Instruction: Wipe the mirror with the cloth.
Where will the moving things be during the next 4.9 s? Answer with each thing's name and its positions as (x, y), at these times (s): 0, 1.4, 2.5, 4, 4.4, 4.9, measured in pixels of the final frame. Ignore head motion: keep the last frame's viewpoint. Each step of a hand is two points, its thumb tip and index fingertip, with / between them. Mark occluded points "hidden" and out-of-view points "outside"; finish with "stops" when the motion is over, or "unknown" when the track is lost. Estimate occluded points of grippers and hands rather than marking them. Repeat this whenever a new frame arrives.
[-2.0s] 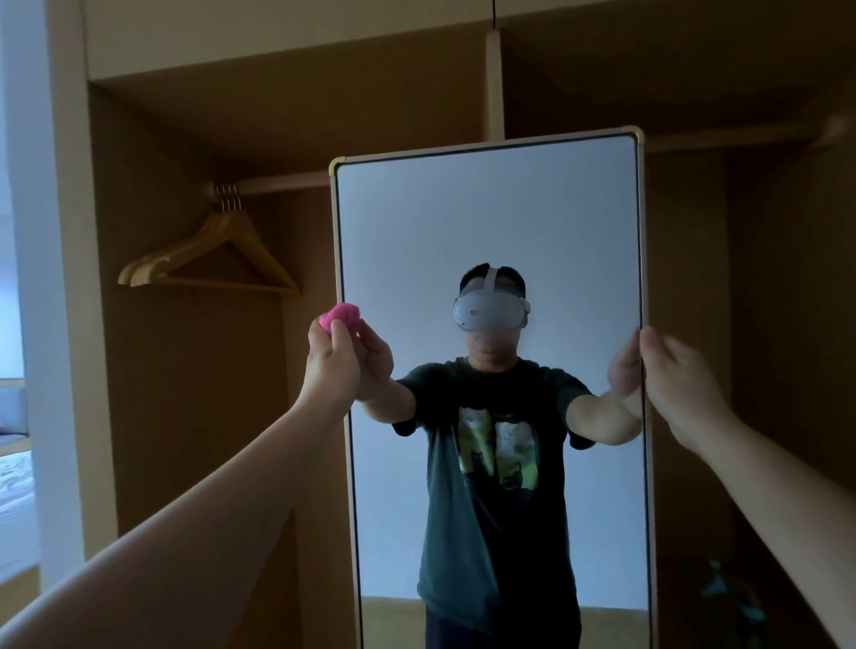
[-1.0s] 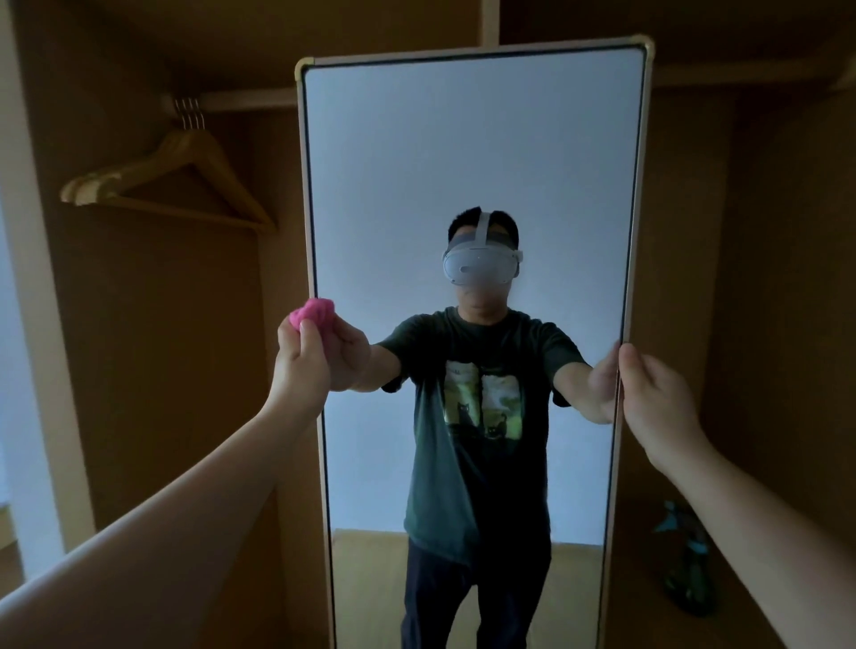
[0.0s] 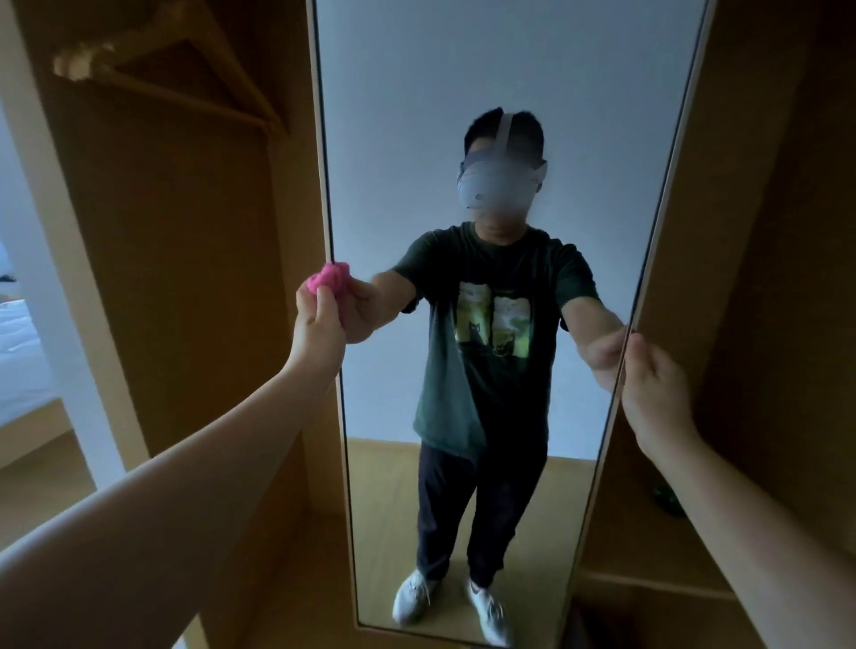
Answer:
pink cloth: (328, 280) (333, 387) (339, 461) (348, 574) (349, 599) (364, 636)
framed full-length mirror: (488, 281) (476, 350) (476, 391) (453, 452) (449, 466) (454, 473)
left hand: (321, 275)/(334, 269) (335, 382)/(339, 375) (346, 453)/(343, 452) (357, 568)/(356, 562) (357, 589)/(356, 586) (359, 633)/(361, 606)
right hand: (637, 334)/(611, 346) (608, 441)/(596, 437) (596, 518)/(587, 516) (573, 616)/(569, 601) (567, 616)/(566, 605) (570, 607)/(568, 615)

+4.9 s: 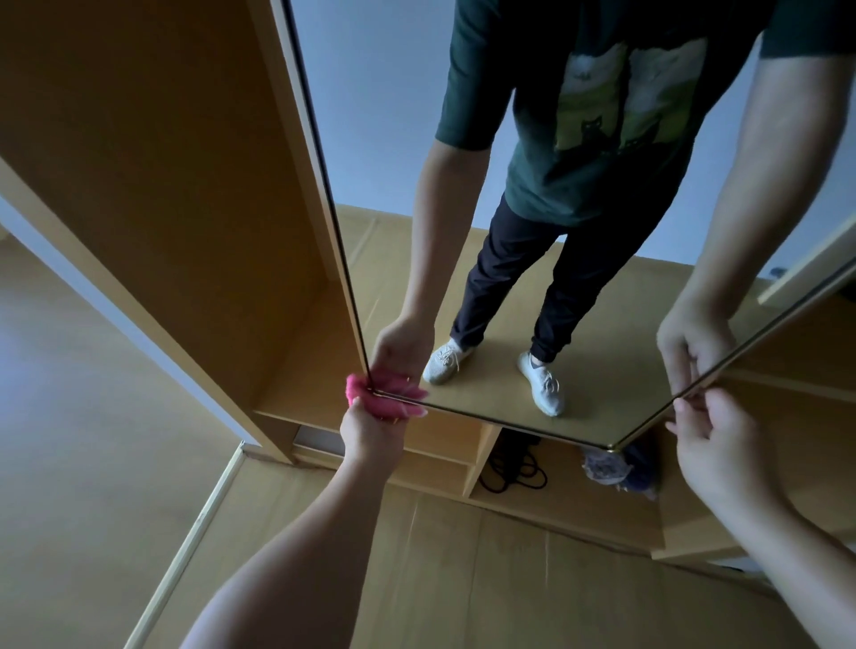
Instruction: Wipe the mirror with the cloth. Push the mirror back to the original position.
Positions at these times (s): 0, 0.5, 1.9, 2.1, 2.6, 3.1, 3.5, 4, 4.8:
pink cloth: (380, 404) (437, 417) (591, 463) (589, 467) (636, 455) (694, 73) hidden hidden hidden
framed full-length mirror: (548, 174) (565, 179) (595, 174) (592, 173) hidden hidden hidden outside hidden
left hand: (373, 402)/(376, 375) (453, 425)/(464, 404) (603, 484)/(602, 446) (595, 492)/(603, 460) (649, 445)/(628, 431) (719, 19)/(701, 33) unknown
right hand: (676, 405)/(668, 413) (679, 402)/(673, 411) (671, 399)/(664, 401) (671, 399)/(673, 412) (796, 356)/(779, 336) outside unknown

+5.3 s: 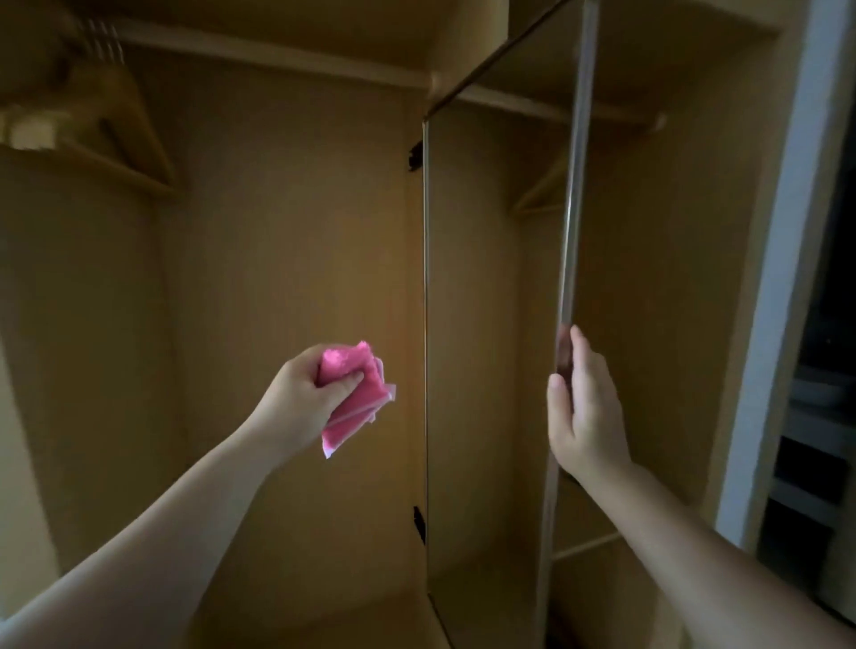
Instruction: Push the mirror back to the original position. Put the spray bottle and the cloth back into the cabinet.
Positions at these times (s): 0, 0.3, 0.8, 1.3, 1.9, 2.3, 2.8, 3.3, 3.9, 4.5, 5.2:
pink cloth: (353, 392) (354, 396) (344, 397) (334, 388) (346, 393) (377, 429) (526, 464) (588, 452) (571, 436) (583, 444) (590, 461)
framed full-length mirror: (495, 348) (495, 345) (475, 342) (450, 332) (442, 328) (459, 382) stops
green spray bottle: (584, 451) (584, 451) (584, 451) (584, 451) (584, 451) (584, 451) (584, 451) (584, 451) (584, 451) (593, 450) (609, 460)
left hand: (361, 374)/(365, 355) (362, 376)/(364, 358) (350, 376)/(350, 362) (335, 371)/(337, 364) (349, 376)/(352, 364) (379, 410)/(382, 400) (530, 449)/(528, 431) (594, 440)/(583, 426) (576, 429)/(565, 421) (584, 436)/(574, 428) (594, 452)/(579, 441)
right hand: (556, 367)/(572, 326) (519, 362)/(556, 307) (484, 356)/(520, 303) (452, 346)/(485, 297) (438, 342)/(474, 291) (475, 381)/(479, 335) (604, 423)/(596, 395) (650, 427)/(642, 404) (601, 432)/(595, 407) (591, 433)/(596, 434) (599, 436)/(596, 433)

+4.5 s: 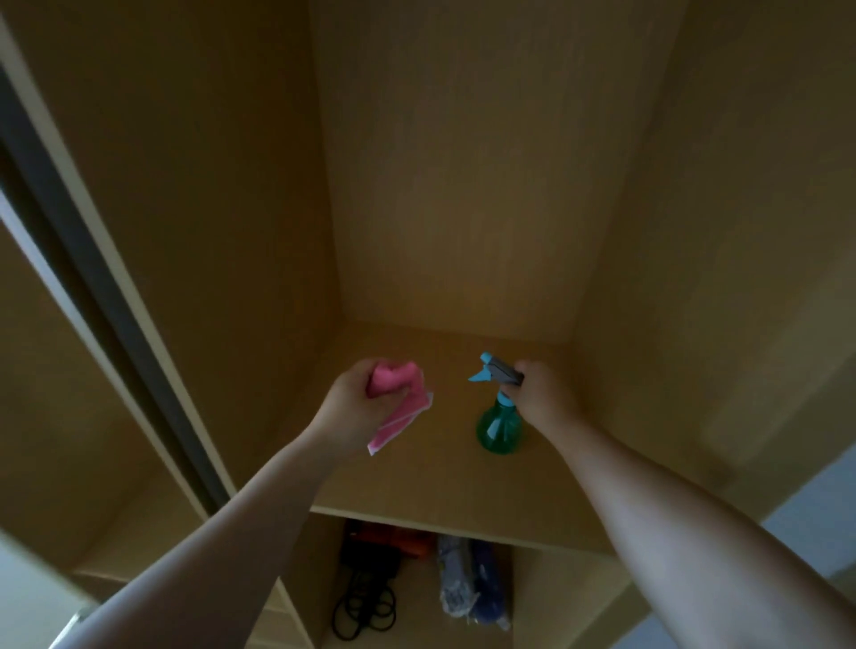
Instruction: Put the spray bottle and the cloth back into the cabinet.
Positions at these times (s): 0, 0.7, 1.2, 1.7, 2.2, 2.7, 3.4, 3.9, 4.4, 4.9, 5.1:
pink cloth: (400, 400) (294, 439) outside outside outside outside (60, 632) (152, 633) (173, 620) stops
green spray bottle: (499, 408) (418, 435) (149, 524) outside (36, 456) (66, 540) outside outside (262, 620) stops
left hand: (407, 389)/(406, 370) (308, 428)/(305, 398) outside outside outside outside (68, 643)/(77, 617) (160, 641)/(163, 622) (182, 625)/(183, 609) (182, 629)/(185, 611) (180, 631)/(181, 616)
right hand: (506, 383)/(510, 388) (401, 400)/(396, 395) (69, 492)/(69, 479) outside outside (30, 517)/(37, 514) outside/(141, 645) (225, 644)/(230, 641) (262, 610)/(270, 599) (263, 637)/(284, 616) outside/(265, 624)

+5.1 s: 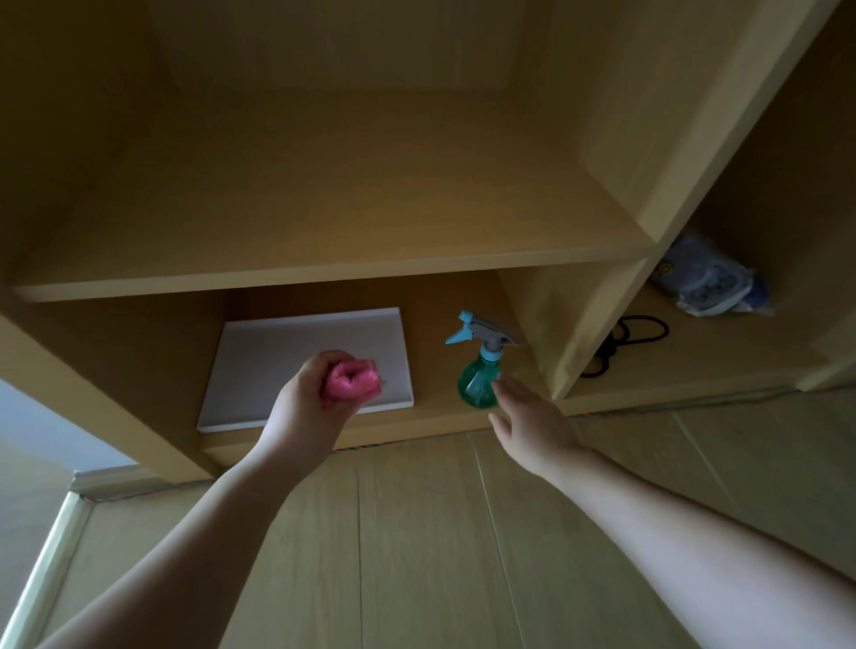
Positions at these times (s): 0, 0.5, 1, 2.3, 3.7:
pink cloth: (352, 383) (340, 392) (349, 399) (331, 453) (317, 377)
green spray bottle: (481, 364) (479, 340) (478, 332) stops
left hand: (378, 386)/(363, 364) (367, 396)/(350, 374) (377, 409)/(362, 381) (304, 419)/(307, 404) (278, 373)/(283, 350)
right hand: (488, 407)/(494, 369) (463, 410)/(470, 361) (428, 399)/(414, 379) (314, 502)/(306, 432) (343, 373)/(336, 351)

